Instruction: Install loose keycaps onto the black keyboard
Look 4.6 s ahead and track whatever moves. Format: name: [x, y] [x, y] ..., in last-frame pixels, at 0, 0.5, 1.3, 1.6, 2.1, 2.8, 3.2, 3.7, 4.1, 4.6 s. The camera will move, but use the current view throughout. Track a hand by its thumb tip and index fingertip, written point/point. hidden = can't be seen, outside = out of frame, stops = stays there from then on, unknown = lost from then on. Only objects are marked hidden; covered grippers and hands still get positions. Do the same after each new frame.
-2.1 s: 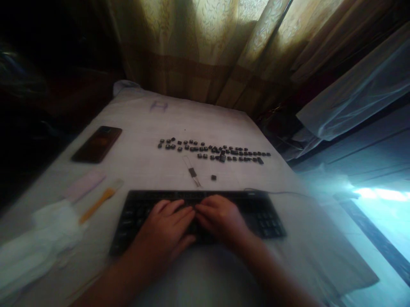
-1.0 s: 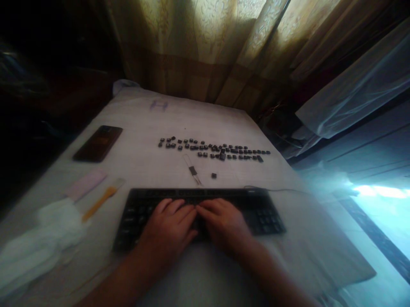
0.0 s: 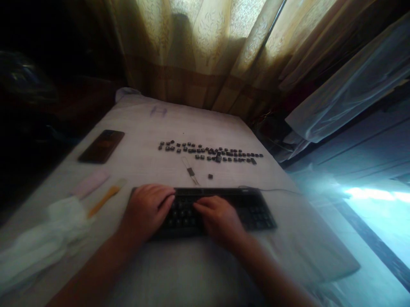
left hand: [172, 195]/[174, 193] [167, 193]/[171, 192] [167, 192]/[169, 191] [167, 193]/[169, 191] [166, 193]/[168, 191] [188, 213]/[190, 200] [187, 211]/[188, 204] [188, 213]/[190, 210] [190, 212]/[188, 213] [188, 209]/[187, 211]
right hand: [204, 214]/[192, 206] [201, 209]/[193, 204] [197, 208]/[192, 208] [196, 206]/[197, 212] [195, 207]/[193, 207] [195, 204]/[191, 205] [189, 208]/[188, 206] [192, 205]/[192, 206] [195, 213]/[191, 207] [197, 206]/[192, 204]

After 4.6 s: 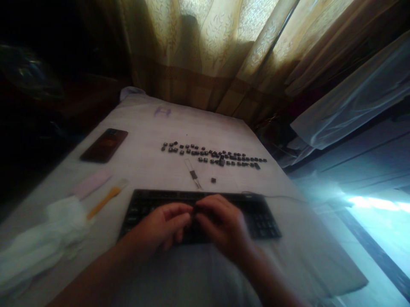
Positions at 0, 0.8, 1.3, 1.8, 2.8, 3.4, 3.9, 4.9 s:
left hand: [191, 215]/[190, 217] [159, 184]/[158, 185] [184, 211]/[189, 200] [188, 212]/[187, 208] [186, 211]/[186, 207] [178, 204]/[178, 195] [174, 201]/[176, 195] [174, 200]/[176, 195]
right hand: [201, 213]/[195, 210] [202, 202]/[195, 196] [191, 203]/[190, 203] [191, 214]/[190, 212] [198, 212]/[194, 210] [203, 207]/[200, 205] [199, 212]/[196, 211] [200, 212]/[198, 212]

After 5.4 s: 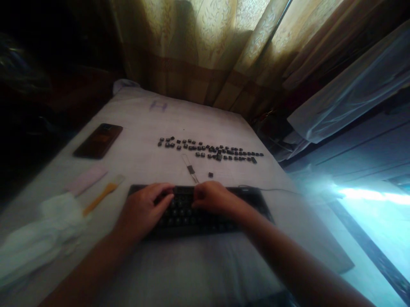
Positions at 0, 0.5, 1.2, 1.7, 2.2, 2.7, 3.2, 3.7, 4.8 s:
small black keycap: hidden hidden hidden hidden [202, 214] [213, 241] [206, 223] [205, 223] hidden
left hand: [170, 195]/[174, 189] [172, 197]/[176, 194] [175, 200]/[178, 198] [175, 201]/[178, 199] [196, 222]/[197, 214] [207, 246]/[210, 234] [200, 227]/[205, 220] [202, 224]/[208, 225] [158, 186]/[158, 185]
right hand: [197, 206]/[196, 204] [208, 187]/[202, 185] [192, 203]/[194, 201] [198, 200]/[196, 200] [204, 218]/[200, 214] [217, 248]/[211, 240] [210, 228]/[205, 221] [212, 227]/[200, 216] [206, 206]/[201, 204]

